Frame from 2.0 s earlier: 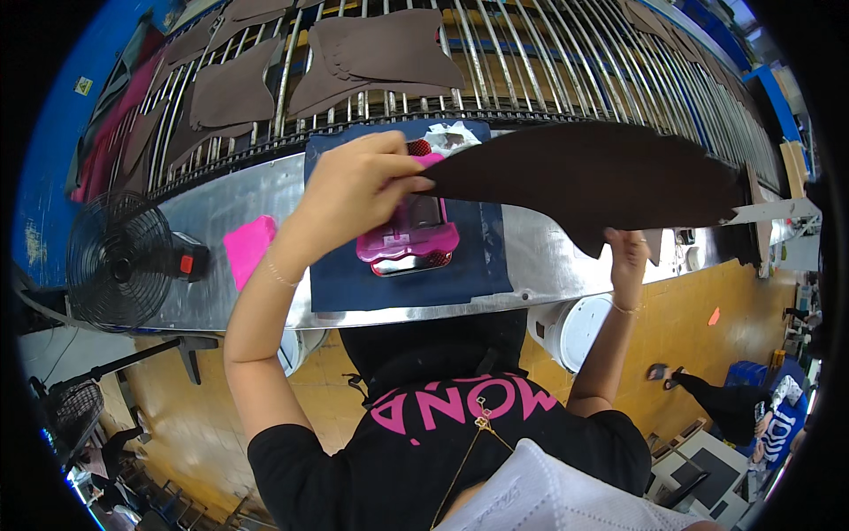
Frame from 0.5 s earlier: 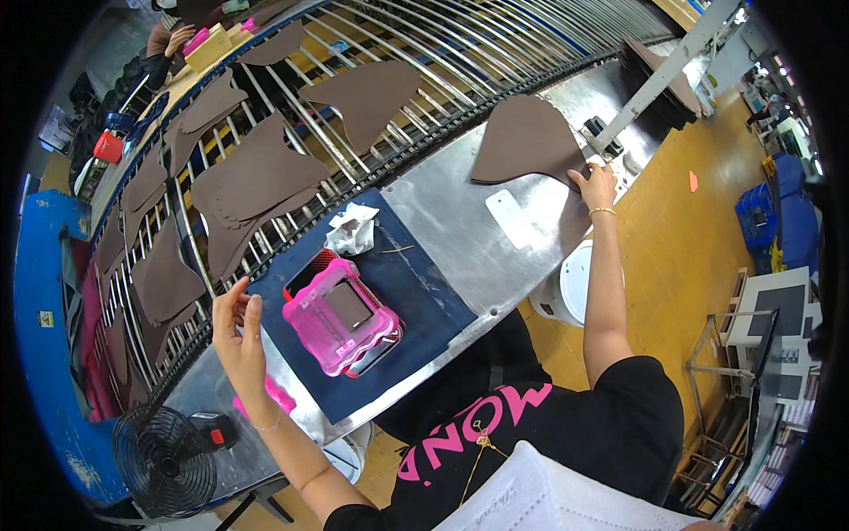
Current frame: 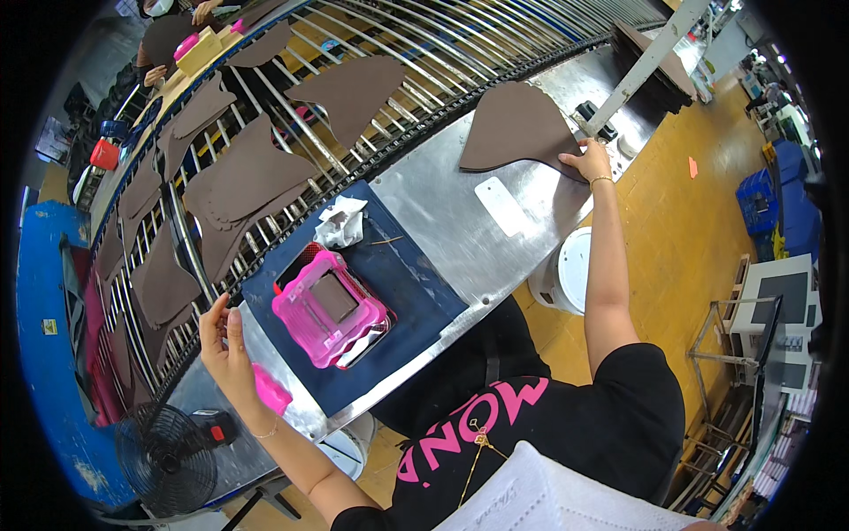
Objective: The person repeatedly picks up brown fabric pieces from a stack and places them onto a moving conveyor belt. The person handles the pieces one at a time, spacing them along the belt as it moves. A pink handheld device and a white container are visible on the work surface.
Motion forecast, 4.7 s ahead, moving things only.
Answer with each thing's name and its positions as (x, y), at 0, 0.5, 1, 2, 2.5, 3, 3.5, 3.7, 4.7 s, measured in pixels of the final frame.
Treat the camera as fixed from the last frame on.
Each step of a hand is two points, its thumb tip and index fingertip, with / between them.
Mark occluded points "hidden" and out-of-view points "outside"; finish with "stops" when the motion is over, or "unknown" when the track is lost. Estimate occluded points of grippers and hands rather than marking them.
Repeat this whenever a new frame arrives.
brown fabric piece: (517, 129) (520, 128) (400, 95) (234, 324) (481, 184) (385, 76) (344, 114) stops
brown fabric piece: hidden hidden (485, 132) (485, 132) (485, 132) (485, 132) (485, 132) (485, 132) (409, 74)
left hand: (233, 310)/(227, 296) (236, 318)/(230, 304) (247, 287)/(211, 259) (205, 364)/(212, 372) (337, 267)/(325, 267) (242, 316)/(228, 292) (216, 384)/(205, 367) (218, 375)/(211, 360) (248, 316)/(223, 287)
right hand: (560, 159)/(581, 144) (562, 155)/(578, 143) (508, 104)/(507, 98) (361, 265)/(351, 254) (533, 178)/(526, 164) (466, 71)/(464, 64) (435, 72)/(441, 60) (511, 119)/(519, 100) (535, 82)/(535, 60)

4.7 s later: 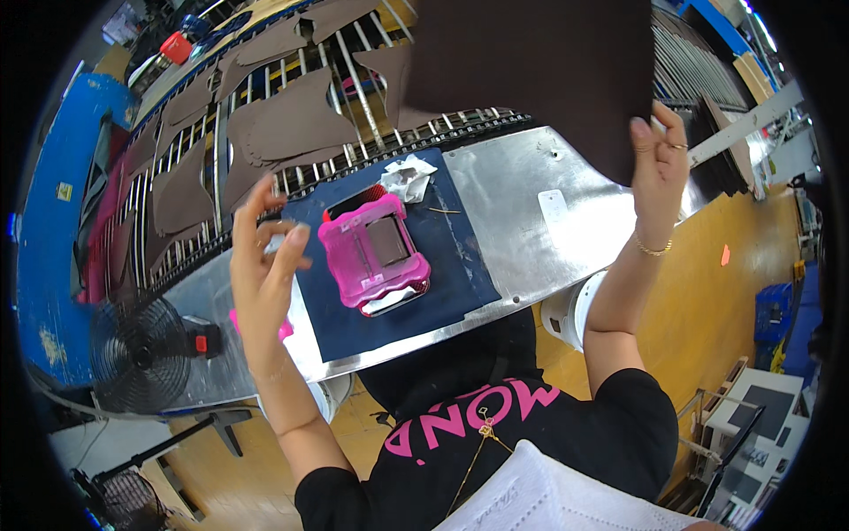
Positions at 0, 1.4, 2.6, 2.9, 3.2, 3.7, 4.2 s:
brown fabric piece: (537, 66) (435, 200) (409, 50) (397, 51) (394, 69) stops
white tag card: (554, 216) hidden hidden hidden hidden (557, 219) (510, 158)
left hand: (299, 227)/(283, 190) (306, 252)/(304, 242) outside (262, 105)/(229, 86) (303, 186)/(276, 167) (308, 189)/(288, 167) (305, 190)/(289, 171)
right hand: (635, 117)/(639, 99) (510, 222)/(500, 213) (451, 74)/(449, 69) (436, 66)/(435, 66) (439, 67)/(449, 75) (555, 223)/(577, 206) (513, 158)/(520, 153)

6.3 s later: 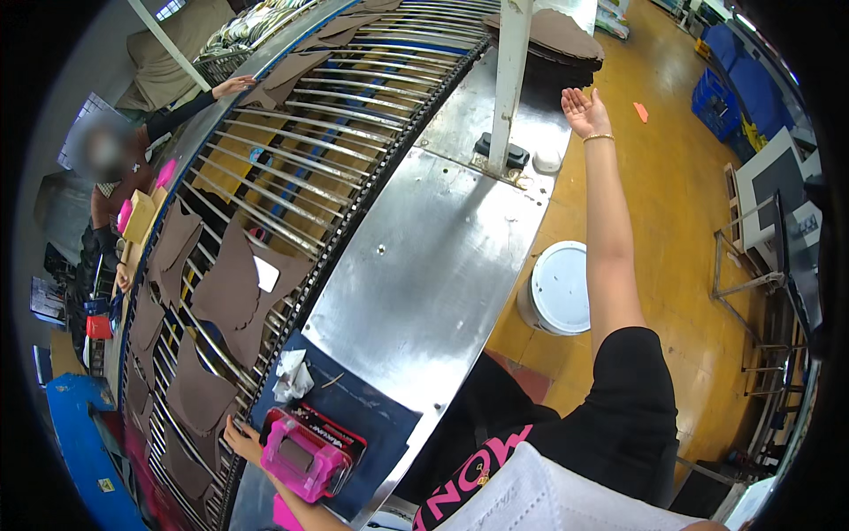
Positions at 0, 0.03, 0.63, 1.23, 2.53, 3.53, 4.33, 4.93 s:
stack of brown fabric pieces: (554, 37) (554, 37) (557, 33) (553, 34) (561, 47) (669, 202) (409, 268) (357, 294)
right hand: (594, 92)/(574, 90) (595, 87)/(574, 86) (597, 57)/(581, 69) (590, 37)/(589, 60) (597, 67)/(594, 65) (737, 252)/(723, 231) (458, 153)/(442, 150) (359, 200)/(354, 189)

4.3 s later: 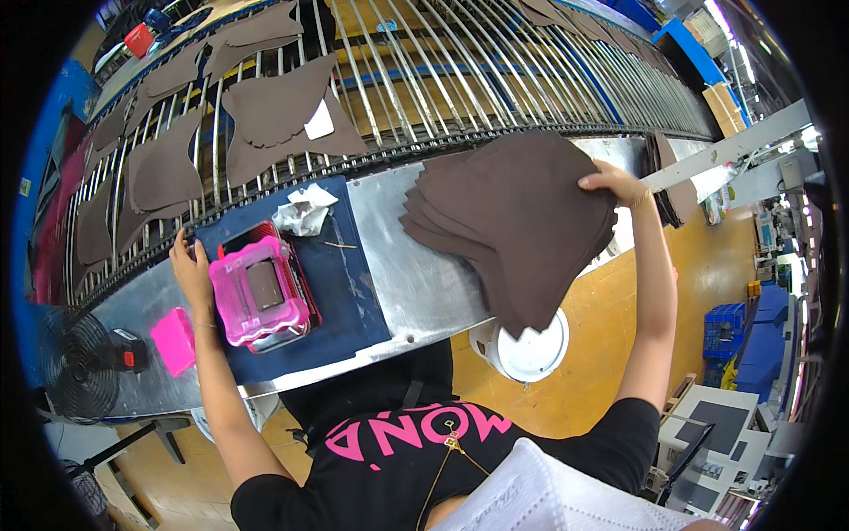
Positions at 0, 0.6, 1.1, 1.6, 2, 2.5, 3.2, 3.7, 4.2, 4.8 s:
stack of brown fabric pieces: (517, 223) (488, 210) stops
brown fabric piece: hidden hidden (532, 158) (514, 91) (196, 168) (190, 123) (163, 130) (155, 349) (180, 380) (166, 371)
left hand: (196, 242)/(183, 229) (195, 243)/(180, 232) (197, 242)/(180, 230) (171, 242)/(152, 230) (156, 252)/(161, 225) (137, 244)/(145, 225) (222, 222)/(230, 190) (165, 236)/(176, 207) (131, 289)/(136, 280) (126, 262)/(127, 244)
right hand: (586, 184)/(569, 169) (491, 140)/(494, 129) (572, 202)/(596, 200) (602, 168)/(606, 158) (363, 160)/(362, 115) (361, 154)/(364, 108) (267, 305)/(228, 286) (278, 358)/(245, 346) (330, 436)/(315, 434) (308, 423)/(284, 425)

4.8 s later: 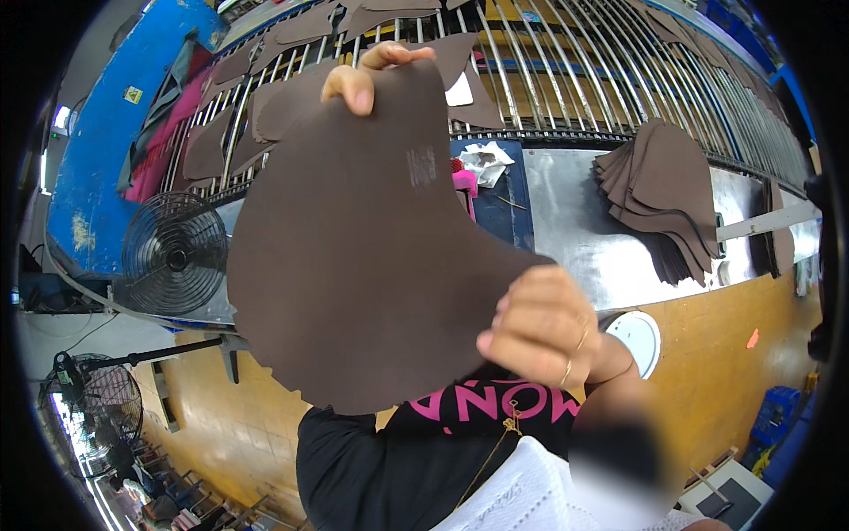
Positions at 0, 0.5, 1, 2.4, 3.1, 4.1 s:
white tag card: (459, 92) (459, 92) (459, 92) (459, 92) (459, 92) (431, 101)
brown fabric piece: (365, 252) (397, 67) (235, 160) (668, 153) (572, 53) (540, 64)
left hand: (347, 131)/(355, 114) (364, 110)/(369, 97) (226, 169)/(222, 158) (500, 162)/(498, 146) (372, 154)/(368, 137) (380, 154)/(377, 144)
right hand: (498, 344)/(489, 336) (577, 109)/(582, 81) (469, 179)/(473, 160) (700, 253)/(703, 230) (570, 88)/(570, 77) (445, 146)/(453, 122)

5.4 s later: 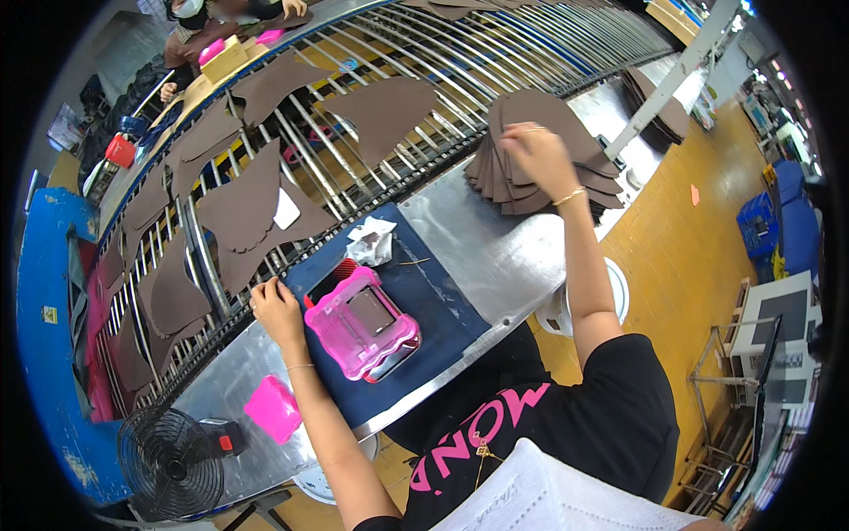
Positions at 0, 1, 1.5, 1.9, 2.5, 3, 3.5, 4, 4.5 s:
brown fabric piece: (547, 133) (527, 79) (238, 250) (269, 337) (473, 214) (400, 94) (382, 124) stops
left hand: (280, 283)/(275, 279) (264, 275)/(240, 264) (185, 368)/(185, 362) (202, 417)/(197, 411) (357, 307)/(349, 298) (297, 268)/(275, 244) (246, 339)/(227, 323) (247, 342)/(229, 325) (262, 331)/(244, 311)
right hand: (507, 144)/(509, 137) (619, 102)/(614, 94) (368, 267)/(371, 240) (370, 285)/(360, 284) (541, 217)/(537, 202) (495, 81)/(488, 70) (447, 111)/(441, 104) (535, 97)/(539, 87) (588, 161)/(609, 154)

